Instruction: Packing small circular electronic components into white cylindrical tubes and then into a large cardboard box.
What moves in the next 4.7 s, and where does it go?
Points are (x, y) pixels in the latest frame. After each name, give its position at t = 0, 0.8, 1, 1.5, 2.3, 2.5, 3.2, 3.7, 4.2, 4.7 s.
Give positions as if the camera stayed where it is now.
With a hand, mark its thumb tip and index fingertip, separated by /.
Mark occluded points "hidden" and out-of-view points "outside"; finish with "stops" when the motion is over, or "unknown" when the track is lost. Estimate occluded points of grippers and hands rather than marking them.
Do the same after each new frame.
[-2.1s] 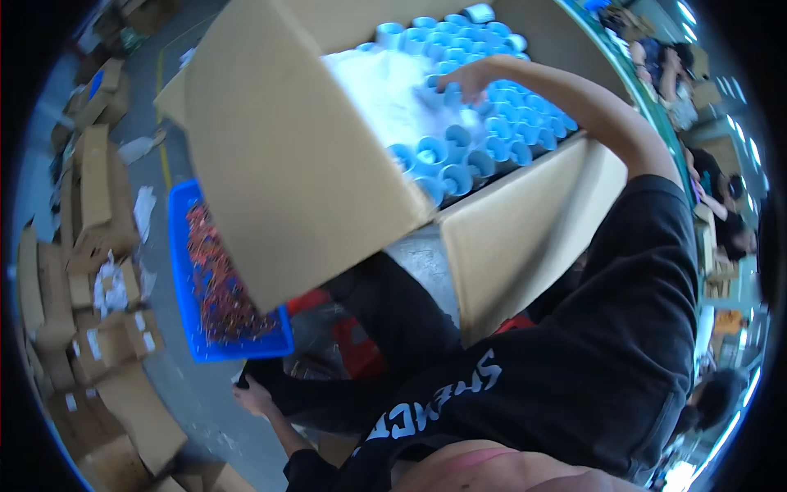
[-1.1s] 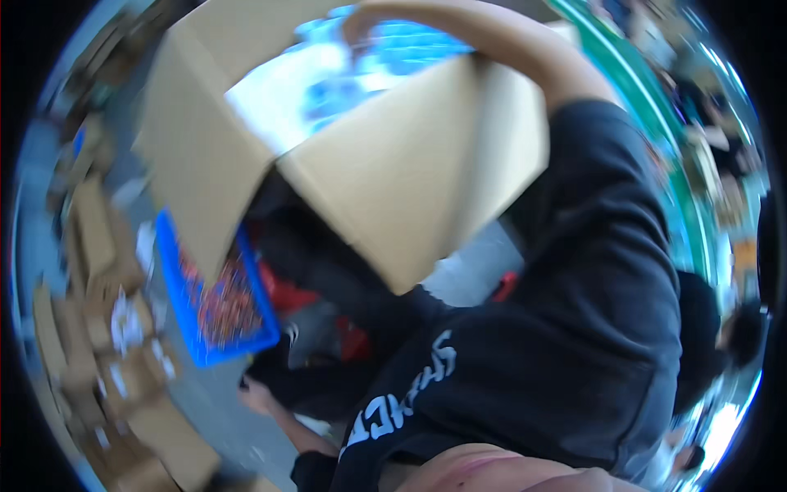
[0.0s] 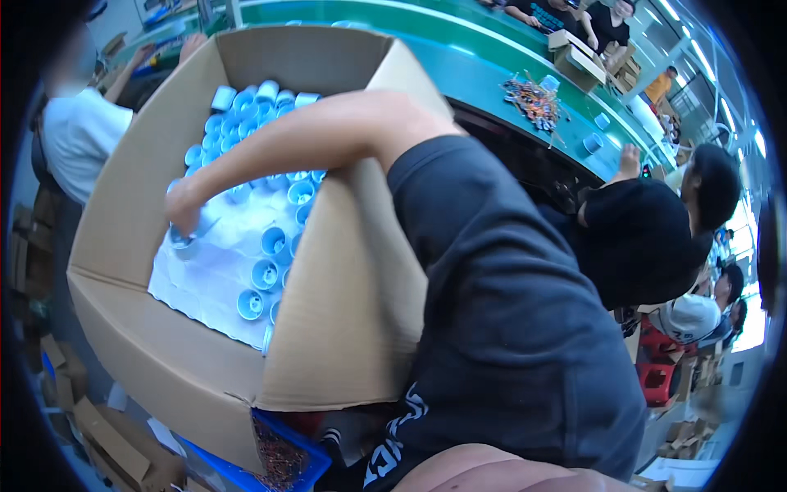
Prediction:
white cylindrical plastic tube: (187, 229) (245, 466) (236, 466) (212, 465) (231, 476) (208, 483) outside outside outside outside
white cylindrical plastic tube: (183, 244) (258, 481) (223, 433) (243, 459) stops
small circular component with wires: hidden hidden hidden hidden hidden hidden hidden (237, 477) outside outside
left hand: outside (325, 486)/outside (317, 484)/outside outside (223, 490)/(218, 477) outside/(187, 479) outside outside outside outside
right hand: (184, 233)/(187, 219) (252, 466)/(243, 459) (216, 424)/(208, 416) (212, 468)/(209, 454) (200, 471)/(192, 466) (265, 445)/(255, 450) (279, 449)/(274, 451) (249, 481)/(246, 480) outside outside

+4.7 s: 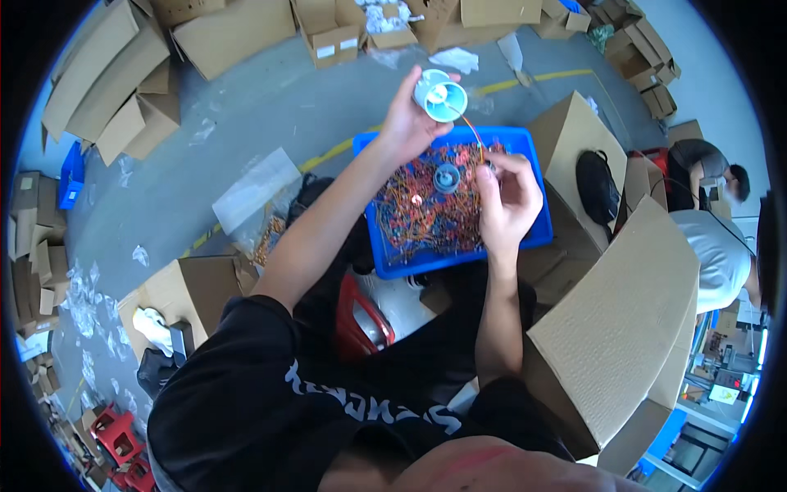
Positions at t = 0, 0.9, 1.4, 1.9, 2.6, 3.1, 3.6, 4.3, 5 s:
white cylindrical plastic tube: (440, 96) (472, 137) (459, 134) (456, 136) (462, 139) (467, 137) (470, 142) (454, 149) (459, 144)
small circular component with wires: (487, 161) (475, 161) (466, 151) (468, 150) (480, 151) (481, 146) (479, 148) (464, 155) (457, 143)
left hand: (412, 70)/(454, 79) (455, 100)/(495, 131) (447, 96)/(479, 96) (445, 99)/(479, 100) (449, 101)/(488, 113) (451, 111)/(490, 117) (457, 114)/(495, 127) (446, 115)/(470, 140) (440, 111)/(472, 131)
right hand: (474, 169)/(487, 158) (458, 165)/(475, 158) (468, 165)/(479, 155) (467, 162)/(480, 151) (482, 158)/(491, 148) (479, 159)/(489, 144) (481, 160)/(488, 147) (473, 165)/(474, 157) (466, 165)/(481, 144)

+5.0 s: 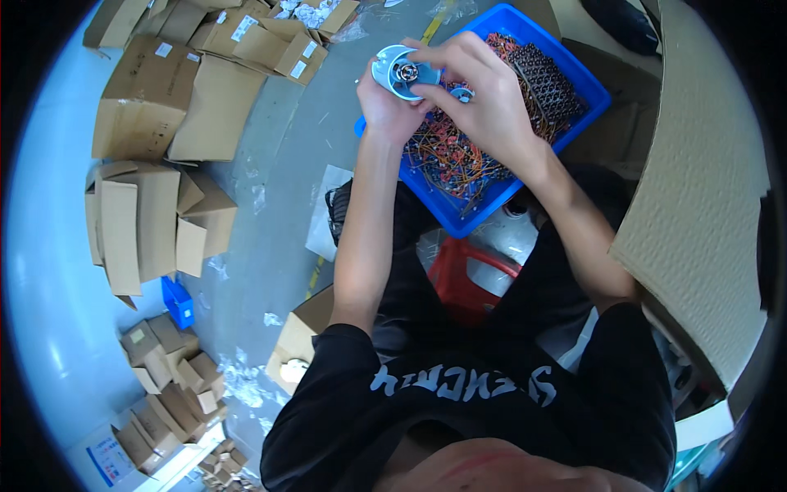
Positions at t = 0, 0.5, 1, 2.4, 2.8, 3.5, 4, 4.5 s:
white cylindrical plastic tube: (405, 73) (426, 77) (430, 71) (497, 84) hidden hidden hidden hidden
white cylindrical plastic tube: (461, 95) (461, 95) (461, 95) (461, 95) (451, 85) (480, 83) (490, 106) (492, 91)
small circular component with wires: (405, 73) (423, 80) (429, 73) hidden hidden hidden hidden hidden
small circular component with wires: hidden hidden hidden hidden hidden (435, 103) (455, 73) (475, 61)
left hand: (373, 56)/(413, 47) (379, 44)/(417, 46) (393, 43)/(409, 55) (467, 139)/(449, 114) (470, 140)/(450, 127) (422, 109)/(421, 109) (428, 78)/(431, 85) (438, 79)/(448, 79)
right hand: (423, 87)/(415, 56) (422, 82)/(424, 50) (427, 78)/(432, 44) (466, 111)/(452, 89) (459, 88)/(459, 64) (475, 49)/(469, 62) (464, 95)/(464, 76) (474, 70)/(481, 61)

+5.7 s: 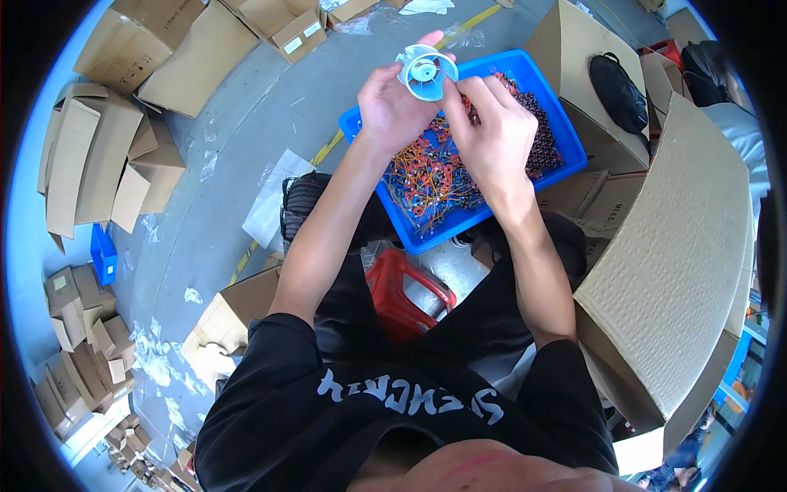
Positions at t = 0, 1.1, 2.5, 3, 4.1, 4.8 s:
white cylindrical plastic tube: (427, 73) (429, 73) (419, 85) (425, 90) (413, 95) (442, 132)
small circular component with wires: (448, 77) (458, 79) (440, 88) (440, 96) (412, 98) (437, 120)
left hand: (394, 62)/(437, 38) (391, 52)/(440, 38) (396, 58)/(440, 68) (403, 63)/(442, 75) (400, 63)/(429, 82) (438, 99)/(424, 107)
right hand: (449, 89)/(461, 98) (454, 88)/(463, 71) (448, 100)/(450, 82) (444, 99)/(443, 90) (415, 101)/(422, 70) (448, 134)/(448, 105)

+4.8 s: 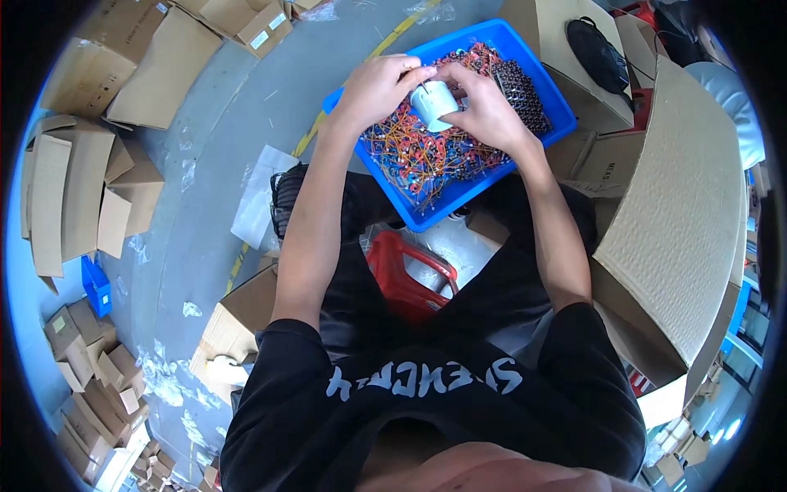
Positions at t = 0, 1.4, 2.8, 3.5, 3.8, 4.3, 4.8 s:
white cylindrical plastic tube: (434, 105) (515, 369) hidden hidden hidden hidden hidden
small circular component with wires: (428, 93) (495, 362) hidden hidden hidden hidden hidden
left hand: (427, 72)/(412, 82) (417, 89)/(410, 86) (404, 120)/(401, 122) (400, 150)/(395, 151) (421, 160)/(414, 158) (450, 144)/(444, 137) (439, 147)/(436, 137)
right hand: (440, 106)/(438, 77) (551, 402)/(554, 396) (659, 404)/(658, 406) (725, 289)/(728, 289) (737, 273)/(740, 267) (733, 351)/(736, 339) (665, 261)/(669, 247)

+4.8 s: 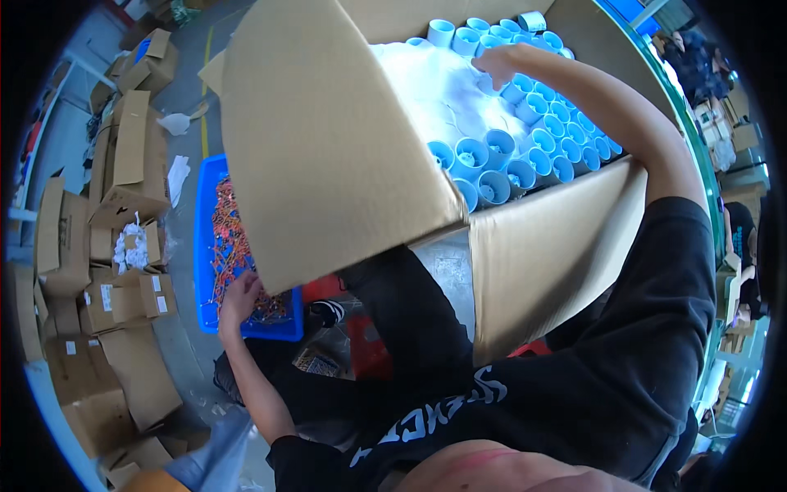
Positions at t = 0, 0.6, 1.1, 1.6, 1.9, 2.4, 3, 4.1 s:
white cylindrical plastic tube: hidden (490, 81) (487, 53) (291, 376) (229, 230) (219, 232) hidden hidden
white cylindrical plastic tube: hidden (512, 90) (507, 36) (354, 424) (231, 210) (226, 213) (204, 262) (156, 254)
small circular component with wires: hidden hidden hidden hidden hidden hidden (209, 279) (171, 251)
left hand: (257, 281)/(253, 276) (249, 270)/(249, 263) (256, 267)/(254, 265) (247, 280)/(243, 279) (233, 280)/(231, 282) (271, 283)/(266, 283) (198, 271)/(202, 265) (153, 266)/(148, 250)
right hand: (487, 82)/(477, 69) (501, 76)/(512, 74) (506, 33)/(507, 40) (349, 414)/(331, 389) (231, 211)/(235, 202) (218, 213)/(224, 200) (181, 262)/(189, 258) (169, 254)/(179, 249)

